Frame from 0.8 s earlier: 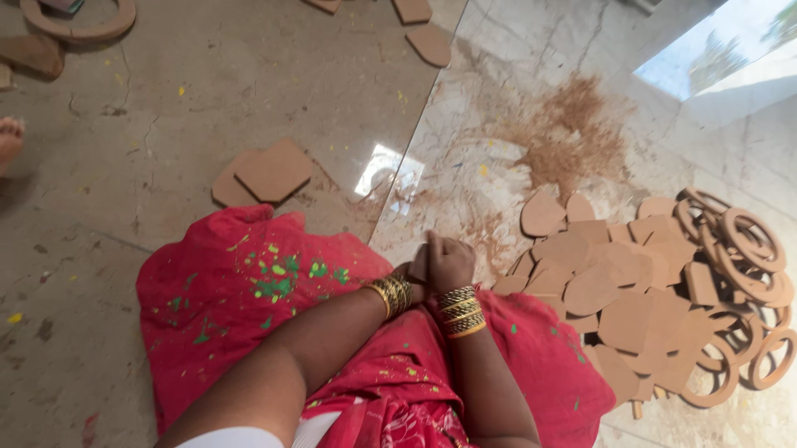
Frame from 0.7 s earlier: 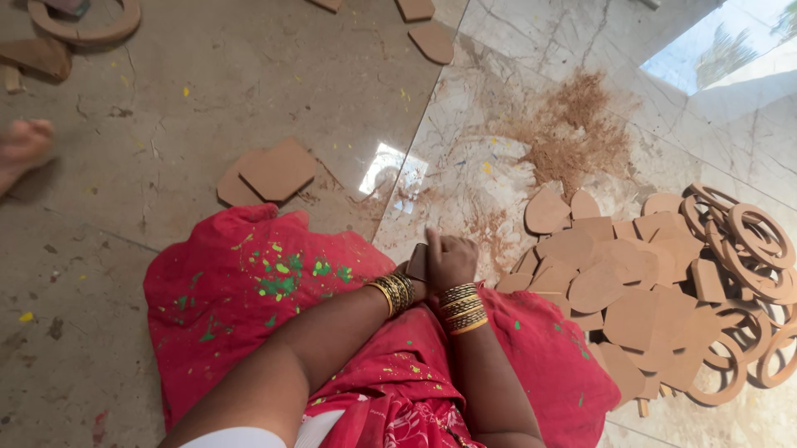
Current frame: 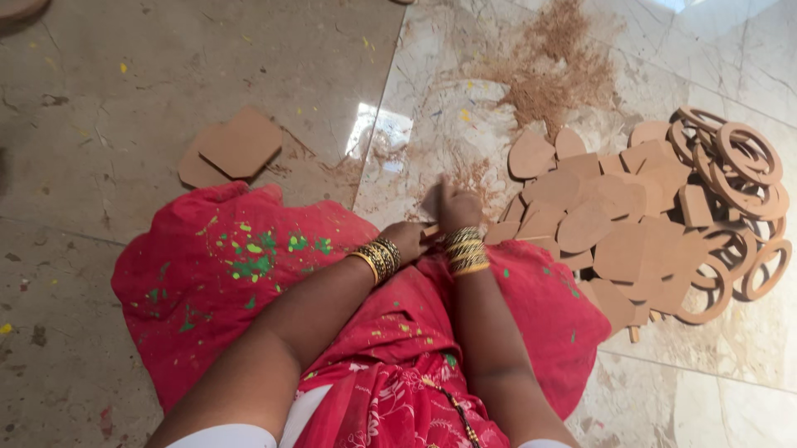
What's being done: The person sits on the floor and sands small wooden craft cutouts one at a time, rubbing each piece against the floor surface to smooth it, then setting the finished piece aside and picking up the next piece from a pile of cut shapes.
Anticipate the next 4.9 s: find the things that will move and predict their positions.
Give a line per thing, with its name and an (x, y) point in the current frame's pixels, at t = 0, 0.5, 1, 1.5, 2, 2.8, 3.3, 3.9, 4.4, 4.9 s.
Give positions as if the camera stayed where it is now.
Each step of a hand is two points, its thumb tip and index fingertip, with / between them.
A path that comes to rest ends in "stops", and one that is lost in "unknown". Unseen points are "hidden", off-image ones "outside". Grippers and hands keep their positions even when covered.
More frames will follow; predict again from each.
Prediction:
small dark sandpaper piece: (432, 202) (418, 207) (413, 213) (400, 225) (404, 222) (443, 197) (439, 200) (453, 194) (447, 198) (438, 199)
flat brown wooden cutout: (430, 231) (424, 237) hidden hidden hidden (439, 229) (438, 236) (446, 228) (446, 232) (436, 232)
left hand: (433, 244)/(430, 236) (431, 242)/(424, 232) (439, 244)/(442, 233) (442, 230)/(442, 222) (442, 232)/(448, 219) (439, 243)/(439, 235) (440, 243)/(450, 232) (446, 243)/(447, 230) (437, 246)/(441, 236) (439, 243)/(439, 236)
right hand: (440, 191)/(442, 174) (431, 182)/(434, 203) (421, 186)/(427, 208) (408, 192)/(416, 211) (414, 195)/(421, 212) (450, 179)/(454, 174) (449, 179)/(452, 191) (468, 163)/(463, 185) (464, 174)/(460, 198) (458, 175)/(452, 196)

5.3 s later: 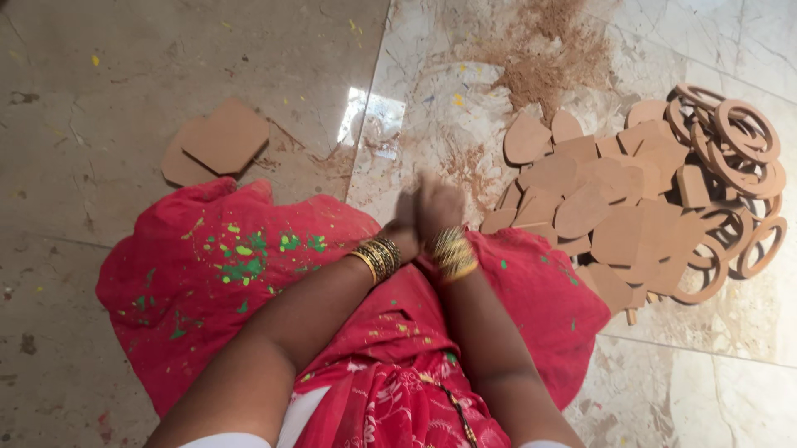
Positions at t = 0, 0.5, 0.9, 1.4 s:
small dark sandpaper piece: (406, 208) (478, 187) (422, 199) (410, 203)
flat brown wooden cutout: (435, 216) (439, 210) (418, 214) hidden
left hand: (430, 230)/(435, 218) (435, 225)/(438, 200) (422, 219)/(422, 215) (421, 211)/(423, 214)
right hand: (418, 190)/(427, 178) (500, 164)/(479, 176) (429, 178)/(441, 164) (432, 167)/(427, 192)

